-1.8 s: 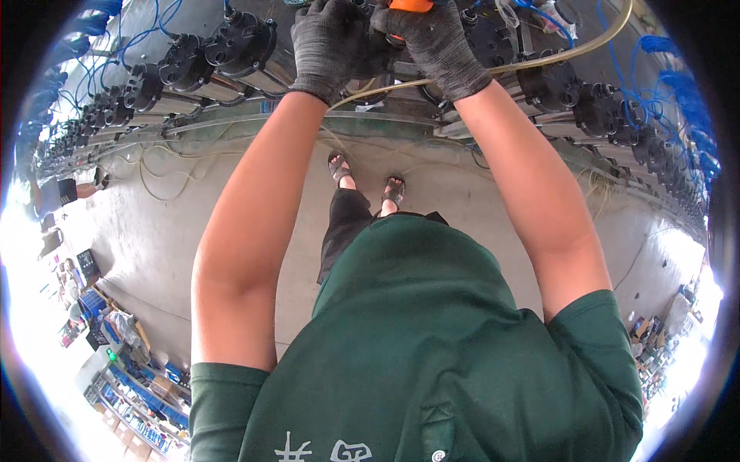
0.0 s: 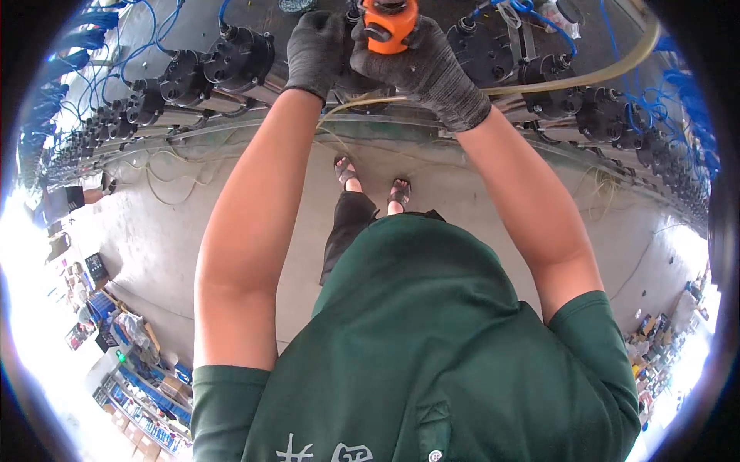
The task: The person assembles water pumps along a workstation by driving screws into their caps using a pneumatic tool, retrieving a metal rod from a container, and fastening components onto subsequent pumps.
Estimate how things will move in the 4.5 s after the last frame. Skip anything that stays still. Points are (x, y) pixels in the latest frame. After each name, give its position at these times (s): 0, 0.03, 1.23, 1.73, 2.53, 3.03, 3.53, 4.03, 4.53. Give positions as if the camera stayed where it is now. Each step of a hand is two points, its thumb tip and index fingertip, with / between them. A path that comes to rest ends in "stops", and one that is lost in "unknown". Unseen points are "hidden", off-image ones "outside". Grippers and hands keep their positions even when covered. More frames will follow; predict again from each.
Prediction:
orange pneumatic screwdriver: (390, 23) (389, 22) (455, 11) outside (539, 35) (538, 58) (555, 67) (547, 61) (532, 57)
left hand: (338, 23)/(329, 11) (338, 23)/(331, 13) (347, 11)/(349, 8) (357, 32)/(360, 17) (359, 123)/(357, 112) (372, 85)/(398, 64) (365, 79)/(388, 59) (366, 57)/(375, 45) outside
right hand: (362, 45)/(355, 19) (357, 51)/(355, 20) (395, 25)/outside (367, 17)/outside (472, 54)/(476, 16) (490, 59)/(487, 43) (488, 57)/(495, 44) (480, 59)/(480, 43) (496, 61)/(499, 48)

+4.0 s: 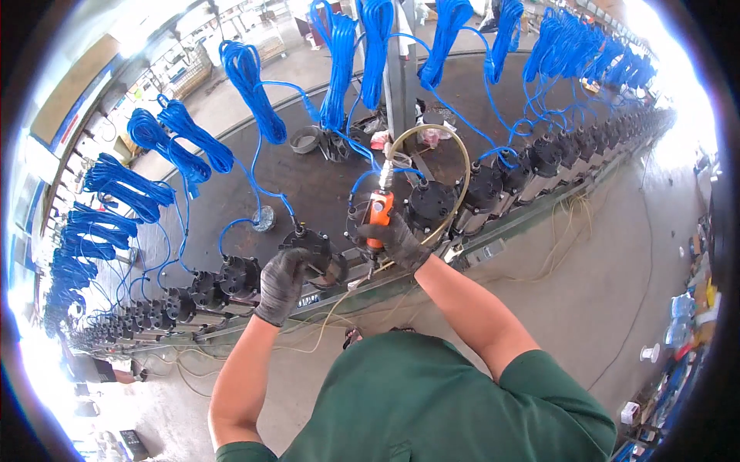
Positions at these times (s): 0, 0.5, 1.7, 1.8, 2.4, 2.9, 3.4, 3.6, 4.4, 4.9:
orange pneumatic screwdriver: (378, 217) (374, 222) (378, 219) (383, 217) (426, 200) (407, 202) stops
long thin metal rod: hidden (249, 250) (229, 283) (230, 283) (239, 285) (244, 277) (251, 282) (267, 273) (346, 330) (341, 392)
left hand: (305, 264)/(306, 255) (195, 252)/(199, 248) (195, 276)/(200, 274) (198, 277)/(204, 276) (209, 276)/(216, 277) (221, 268)/(235, 262) (212, 255)/(226, 251) (218, 252)/(223, 240) (351, 337)/(348, 322) (339, 410)/(329, 406)
right hand: (362, 232)/(361, 219) (375, 224)/(378, 210) (386, 202)/(391, 203) (396, 199)/(399, 200) (445, 187)/(444, 191) (424, 199)/(426, 193) (388, 230)/(388, 219) (326, 276)/(318, 269) (358, 321)/(356, 317) (351, 375)/(358, 368)

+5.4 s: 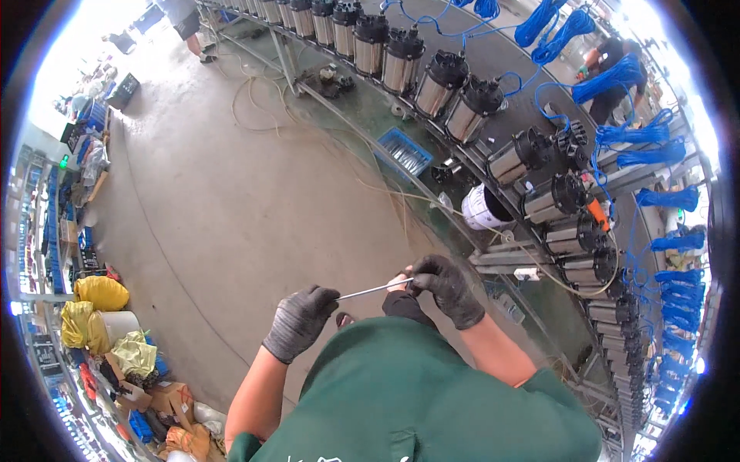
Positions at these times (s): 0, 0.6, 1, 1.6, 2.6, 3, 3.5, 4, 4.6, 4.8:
long thin metal rod: (375, 289) (387, 231) hidden hidden hidden hidden hidden hidden hidden hidden
long thin metal rod: hidden hidden hidden hidden hidden hidden hidden hidden (371, 184) (379, 165)
left hand: (336, 305)/(336, 297) (338, 247)/(337, 244) (329, 229)/(333, 228) (379, 228)/(380, 232) (365, 218)/(368, 219) (366, 215)/(370, 216) (360, 210)/(365, 217) (378, 224)/(381, 227) (349, 190)/(348, 181) (353, 162)/(359, 149)
right hand: (416, 281)/(414, 276) (422, 222)/(423, 219) (433, 198)/(429, 201) (407, 144)/(404, 148) (422, 194)/(425, 196) (427, 178)/(434, 178) (419, 188)/(423, 188) (432, 158)/(435, 162) (384, 190)/(381, 184) (391, 175)/(384, 167)

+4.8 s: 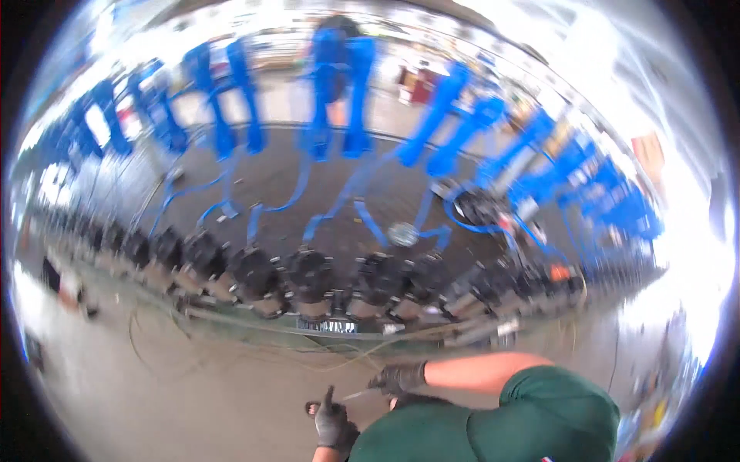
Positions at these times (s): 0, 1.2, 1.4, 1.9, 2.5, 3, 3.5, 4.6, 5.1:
orange pneumatic screwdriver: (560, 273) (560, 273) (560, 273) (560, 273) (555, 272) (554, 275) (575, 262) (536, 268) (535, 268)
long thin metal rod: (363, 393) (520, 293) (513, 293) (513, 294) hidden hidden hidden hidden hidden
left hand: (343, 409)/(335, 394) (405, 350)/(404, 345) (402, 344)/(400, 339) (411, 320)/(412, 315) (411, 318)/(413, 316) (429, 325)/(429, 324) (459, 331)/(450, 325) (457, 320)/(449, 316) (456, 321)/(448, 314)
right hand: (383, 394)/(369, 390) (528, 286)/(521, 293) (519, 287)/(517, 289) (519, 288)/(516, 294) (552, 279)/(548, 283) (548, 277)/(546, 281) (567, 270)/(555, 258) (518, 286)/(504, 266) (509, 293)/(505, 275)

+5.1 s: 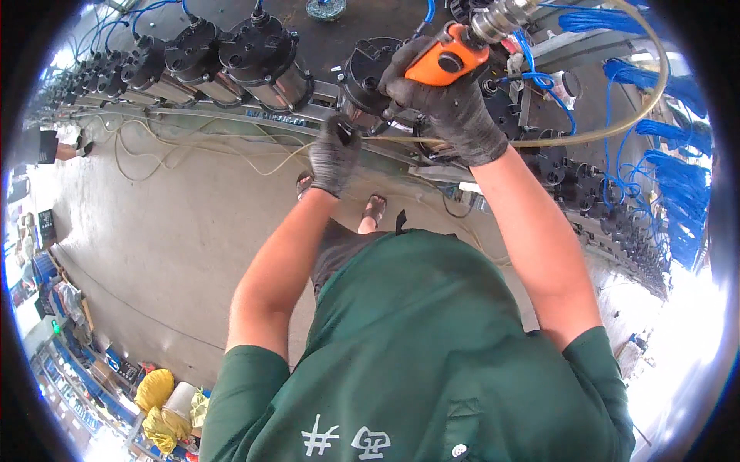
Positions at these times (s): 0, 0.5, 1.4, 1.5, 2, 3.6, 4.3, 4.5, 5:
orange pneumatic screwdriver: (445, 60) (451, 57) (417, 57) (417, 56) (426, 55) (530, 72) (429, 1) (427, 12) (447, 15)
steel water pump with black cap: (369, 81) (369, 81) (369, 81) (369, 81) (369, 81) (404, 81) (372, 73) stops
left hand: (357, 132)/(344, 117) (405, 33)/(416, 26) (387, 42)/(392, 29) (387, 40)/(392, 28) (389, 45)/(396, 30) (417, 50)/(400, 45) (355, 90)/(357, 80) (360, 81)/(360, 52) (374, 136)/(374, 96)
right hand: (387, 99)/(393, 63) (401, 86)/(405, 43) (371, 93)/(375, 56) (371, 94)/(376, 56) (380, 86)/(376, 55) (462, 70)/(476, 40) outside (383, 13)/outside (414, 4)/(428, 8)

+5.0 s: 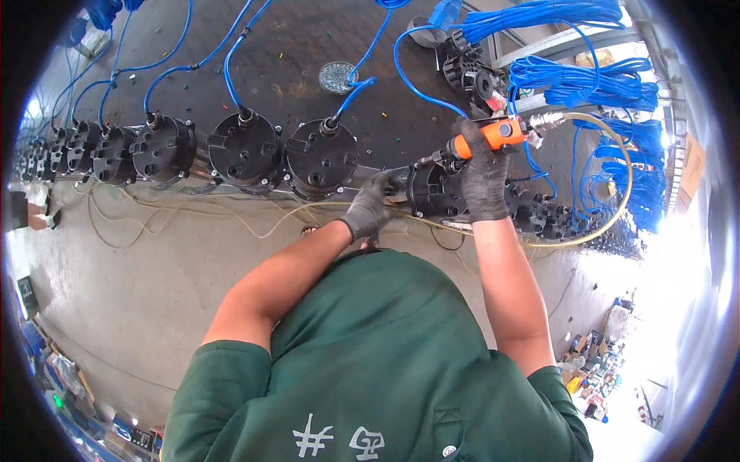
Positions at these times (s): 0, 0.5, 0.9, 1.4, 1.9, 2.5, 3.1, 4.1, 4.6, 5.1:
orange pneumatic screwdriver: (488, 137) (481, 148) (485, 146) (481, 147) (480, 144) (478, 145) (482, 144) (483, 143) (484, 142) (534, 185)
left hand: (398, 211)/(392, 173) (381, 187)/(385, 170) (378, 184)/(384, 172) (382, 187)/(384, 169) (433, 195)/(409, 154) (433, 199)/(413, 150) (433, 197)/(416, 149) (435, 194)/(421, 149) (433, 191)/(422, 150) (422, 184)/(413, 153)
right hand: (465, 126)/(467, 121) (451, 143)/(462, 121) (450, 142)/(469, 118) (445, 148)/(460, 132) (443, 142)/(457, 129) (440, 145)/(456, 130) (443, 142)/(458, 129) (447, 142)/(460, 127) (448, 142)/(461, 127) (510, 174)/(517, 145)

